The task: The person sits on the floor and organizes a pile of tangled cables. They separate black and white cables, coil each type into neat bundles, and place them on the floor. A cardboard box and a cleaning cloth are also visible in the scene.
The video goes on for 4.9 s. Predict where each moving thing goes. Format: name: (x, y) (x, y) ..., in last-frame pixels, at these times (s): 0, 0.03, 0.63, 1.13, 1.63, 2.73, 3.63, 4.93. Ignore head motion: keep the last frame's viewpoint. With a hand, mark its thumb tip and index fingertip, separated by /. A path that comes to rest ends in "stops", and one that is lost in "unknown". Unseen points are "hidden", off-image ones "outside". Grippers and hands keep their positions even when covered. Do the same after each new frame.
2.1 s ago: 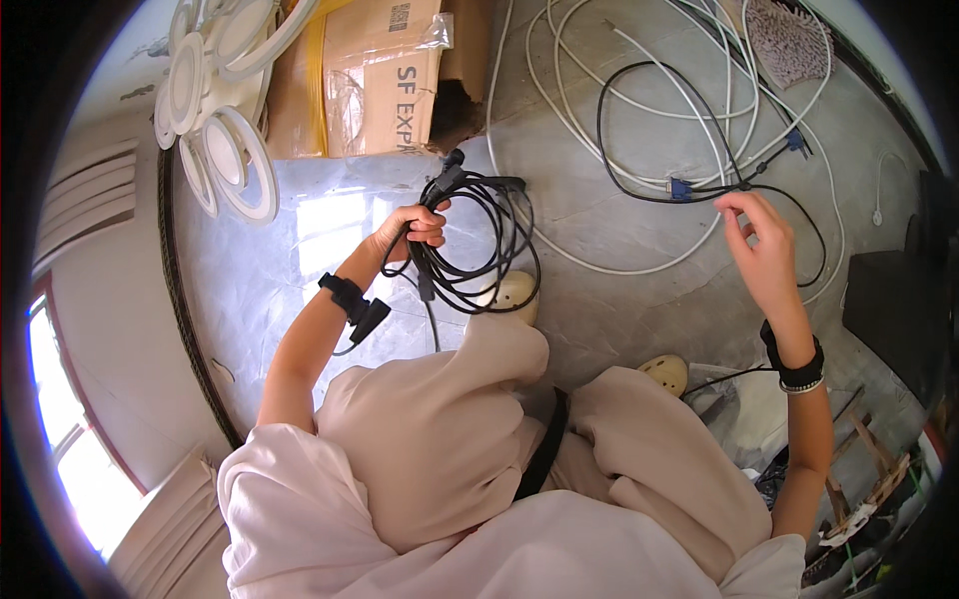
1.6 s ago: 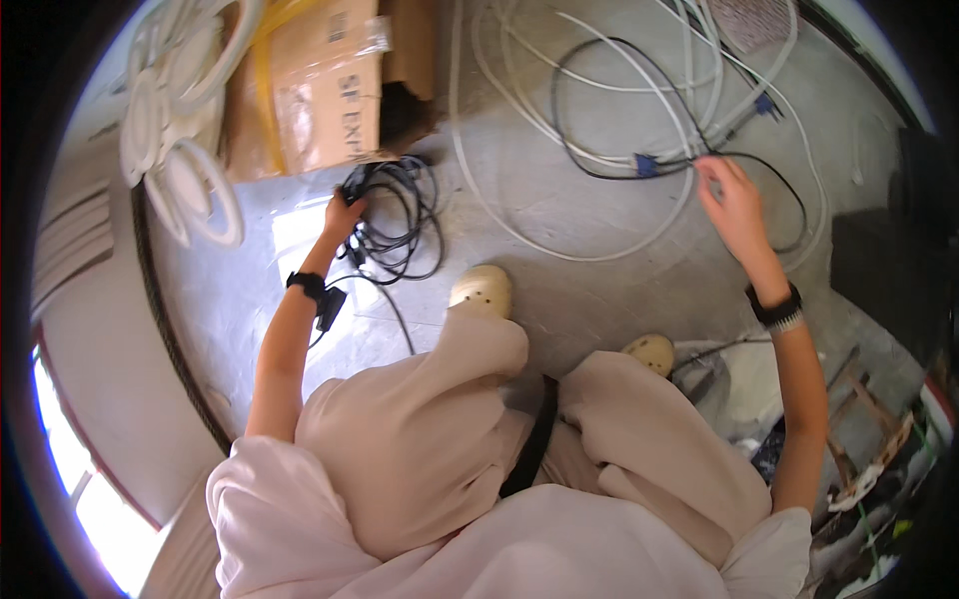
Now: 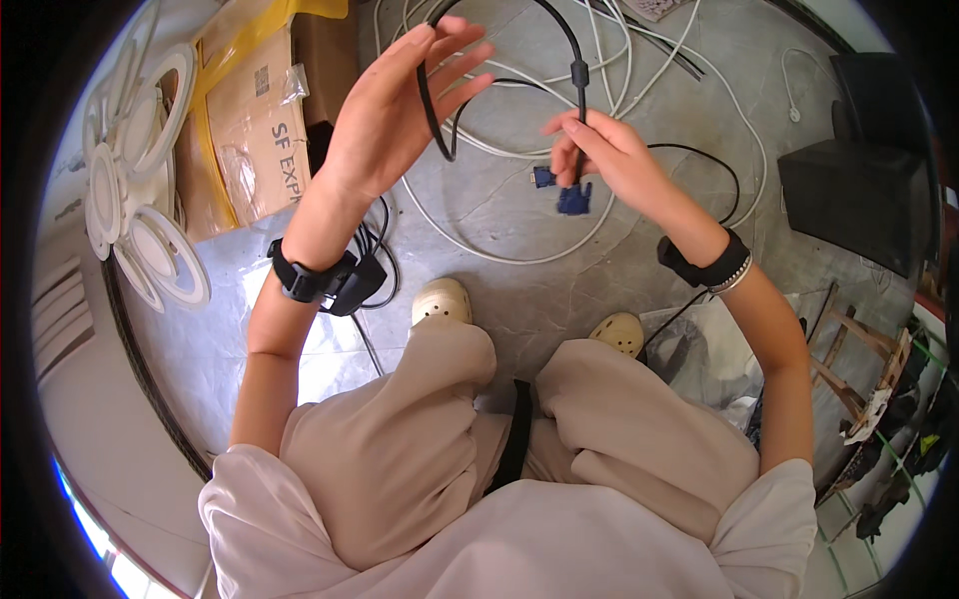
black VGA cable with blue plugs: (517, 82) (518, 82) (492, 131) (440, 223) (467, 120) (447, 183) (370, 193) (372, 159)
left hand: (414, 40)/(457, 30) (422, 41)/(467, 22) (473, 73)/(505, 81) (218, 131)/(211, 142) (372, 147)/(398, 147) (325, 52)/(356, 66) (117, 143)/(126, 170) (128, 141)/(126, 172)
right hand: (575, 122)/(551, 135) (569, 118)/(542, 134) (515, 162)/(502, 155) (494, 209)/(489, 198) (611, 112)/(630, 138) (511, 237)/(525, 247) (595, 248)/(614, 240) (545, 301)/(539, 298)

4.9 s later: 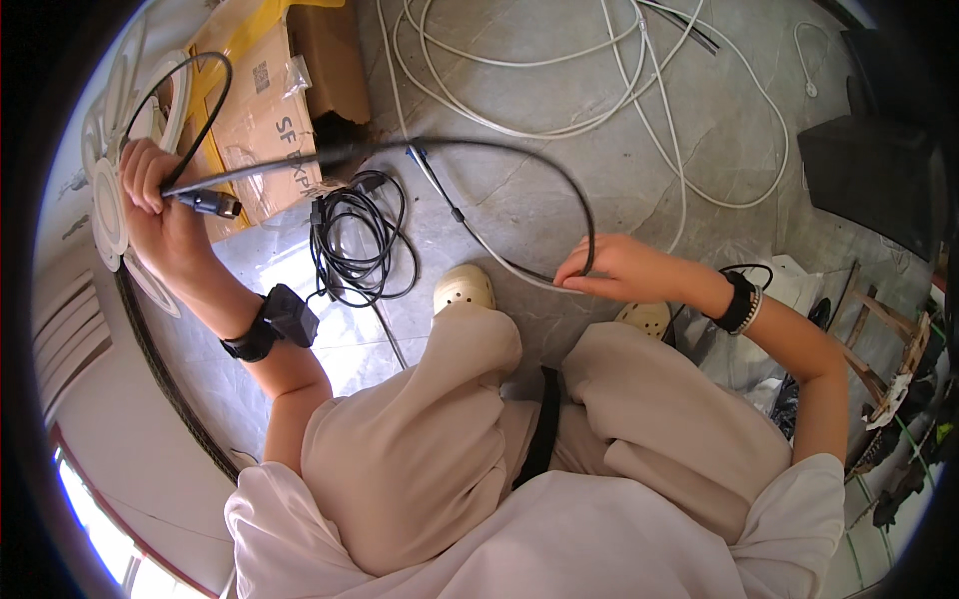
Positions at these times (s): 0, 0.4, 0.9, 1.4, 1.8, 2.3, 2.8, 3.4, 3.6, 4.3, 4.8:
black VGA cable with blue plugs: (382, 147) (411, 170) (550, 158) (546, 166) (538, 168) (539, 177) (555, 175) (578, 179) (586, 178) (568, 175) (560, 165)
long thick white cable: (532, 112) (563, 109) (579, 106) (584, 103) (569, 100) stops
left hand: (124, 154)/(124, 185) (228, 81)/(252, 94) (500, 143)/(512, 111) (507, 142)/(496, 123) (490, 148)/(481, 129) (499, 160)/(490, 143) (516, 164)/(519, 139) (542, 177)/(551, 157) (549, 178)/(556, 159) (536, 167)/(536, 146) (521, 140)/(509, 127)
right hand: (571, 286)/(564, 282) (633, 196)/(677, 227) (646, 170)/(696, 219) (668, 168)/(712, 199) (662, 177)/(688, 203) (647, 174)/(668, 182) (649, 174)/(664, 176) (650, 176)/(664, 175) (651, 177)/(665, 178) (663, 175)/(673, 175) (696, 129)/(706, 128)

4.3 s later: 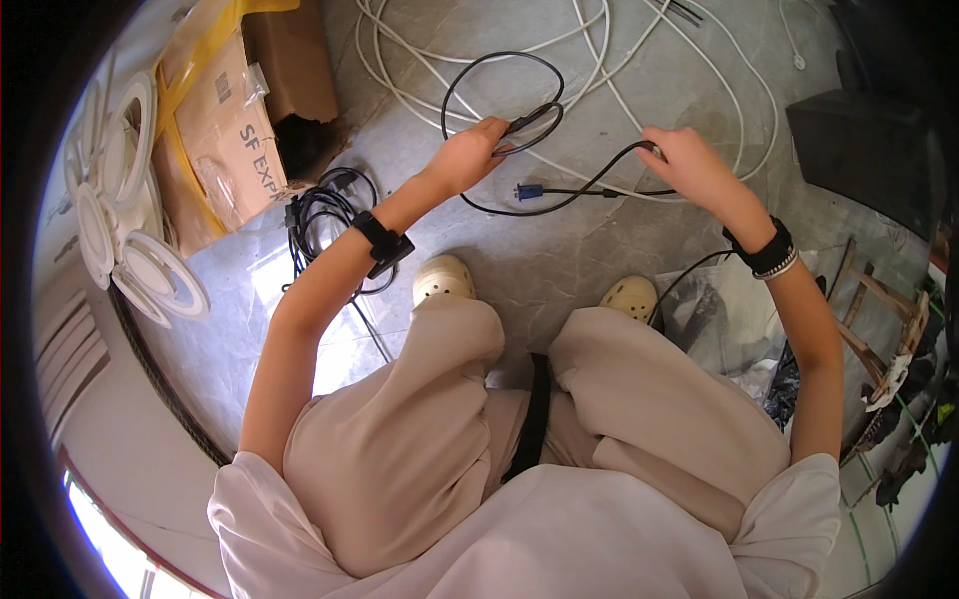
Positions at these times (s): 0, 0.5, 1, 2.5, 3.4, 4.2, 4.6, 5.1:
black VGA cable with blue plugs: (542, 157) (530, 148) (523, 132) (539, 127) (517, 140) (496, 141) (478, 118) (449, 103)
left hand: (509, 151)/(508, 130) (490, 125)/(477, 113) (402, 58)/(406, 101) (524, 141)/(561, 140) (441, 88)/(427, 134) (497, 52)/(497, 46) (359, 31)/(380, 34) (285, 49)/(312, 50)
right hand: (642, 153)/(654, 152) (673, 102)/(685, 101) (758, 39)/(740, 38) (536, 77)/(533, 79) (568, 52)/(574, 75) (530, 89)/(538, 98) (691, 7)/(664, 15) (760, 29)/(761, 60)

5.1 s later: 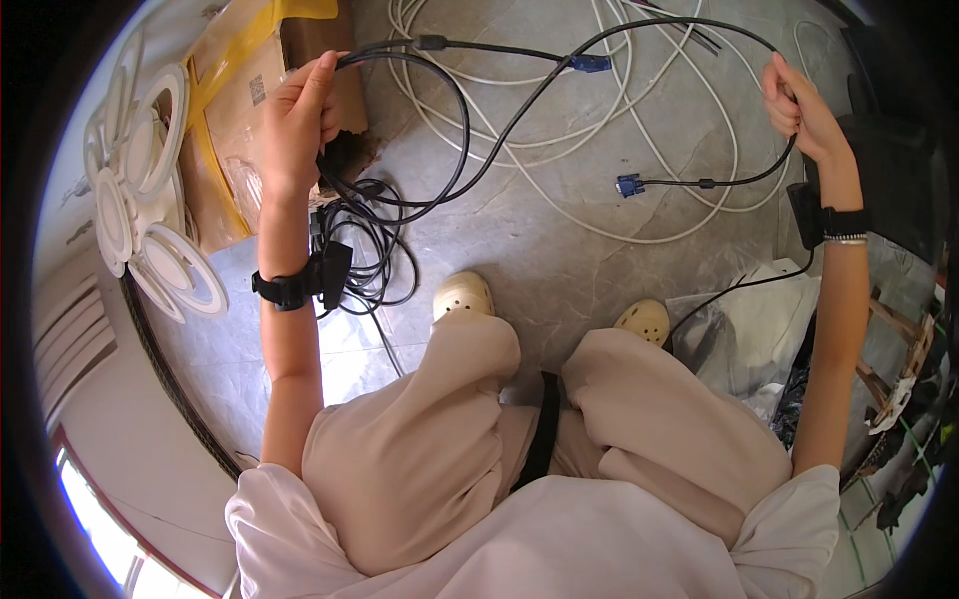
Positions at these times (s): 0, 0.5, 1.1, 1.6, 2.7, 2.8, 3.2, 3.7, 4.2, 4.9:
black VGA cable with blue plugs: (487, 127) (495, 142) (525, 159) (530, 123) (512, 144) (512, 141) (520, 148) (504, 159) (512, 176) (489, 272)
left hand: (326, 58)/(352, 62) (399, 71)/(417, 76) (506, 82)/(502, 125) (432, 46)/(422, 72) (410, 107)/(386, 170) (416, 102)/(393, 162) (472, 128)/(441, 170) (448, 83)/(480, 162) (499, 139)/(453, 165) (443, 240)/(431, 248)
right hand: (777, 64)/(776, 94) (762, 17)/(741, 60) (574, 48)/(585, 60) (528, 225)/(517, 210) (684, 42)/(669, 21) (680, 36)/(669, 18) (647, 74)/(633, 35) (586, 120)/(576, 110) (565, 147)/(560, 108) (506, 225)/(507, 227)

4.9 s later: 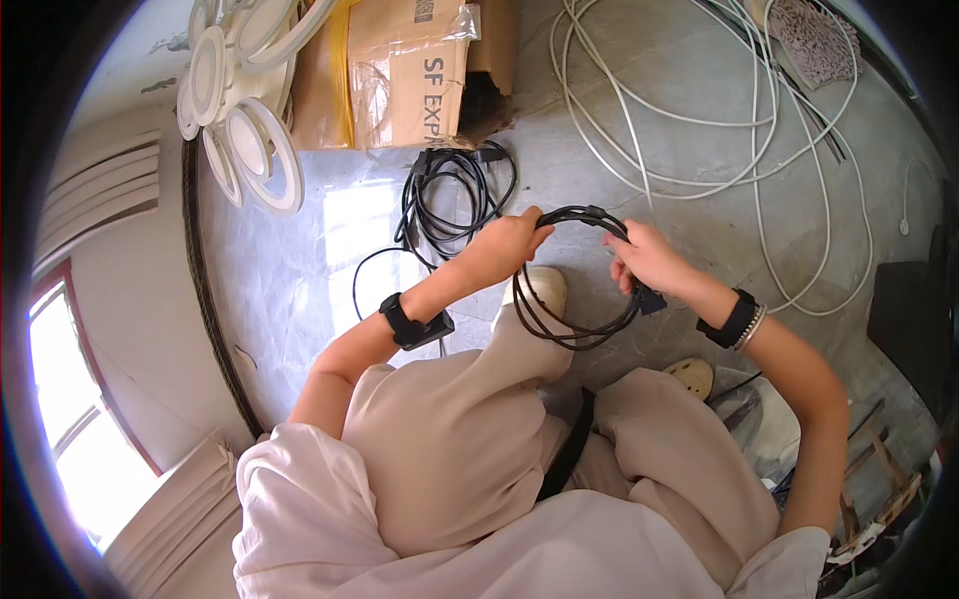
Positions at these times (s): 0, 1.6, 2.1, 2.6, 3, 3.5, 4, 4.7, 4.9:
coiled black power cable: (454, 201) (454, 201) (454, 201) (458, 215) (471, 220) (464, 217) (458, 212) (464, 211) (451, 218)
black VGA cable with blue plugs: (578, 279) (457, 184) (461, 186) (469, 192) (472, 196) (465, 197) (463, 194) (488, 193) (476, 202)
left hand: (549, 231)/(533, 233) (400, 210)/(395, 215) (408, 201)/(392, 189) (419, 204)/(400, 189) (432, 221)/(420, 206) (423, 216)/(421, 210) (423, 206)/(406, 196) (420, 205)/(399, 188) (406, 213)/(385, 201)
right hand: (611, 241)/(610, 242) (627, 222)/(620, 227) (644, 229)/(639, 234) (644, 229)/(639, 232) (640, 230)/(638, 234) (638, 231)/(637, 233) (641, 233)/(640, 234) (666, 200)/(670, 182) (662, 228)/(671, 196)

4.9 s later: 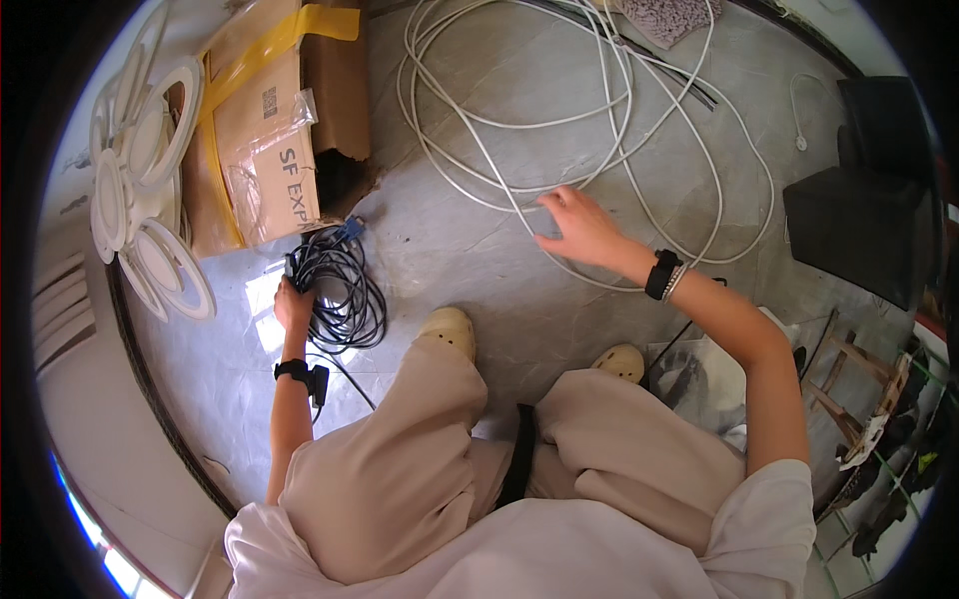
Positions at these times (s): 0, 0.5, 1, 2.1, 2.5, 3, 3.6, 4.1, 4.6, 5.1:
coiled black power cable: (337, 294) (367, 338) stops
black VGA cable with blue plugs: (339, 282) (371, 321) stops
long thick white cable: (539, 127) (539, 127) (537, 131) (557, 113) (557, 113) (530, 112) (523, 106) (518, 107) (507, 98) (476, 161)
left hand: (313, 291)/(292, 285) (303, 298)/(267, 268) (384, 245)/(389, 192) outside outside (494, 67)/(510, 70) (510, 90)/(469, 64) (525, 152)/(524, 133) unknown
right hand: (544, 236)/(544, 203) (561, 174)/(565, 154) (688, 148)/(691, 142) (651, 146)/(637, 148) (654, 131)/(612, 145) (562, 197)/(554, 189) (554, 185)/(543, 197) (600, 143)/(563, 151) (475, 154)/(494, 53) (576, 165)/(584, 156)

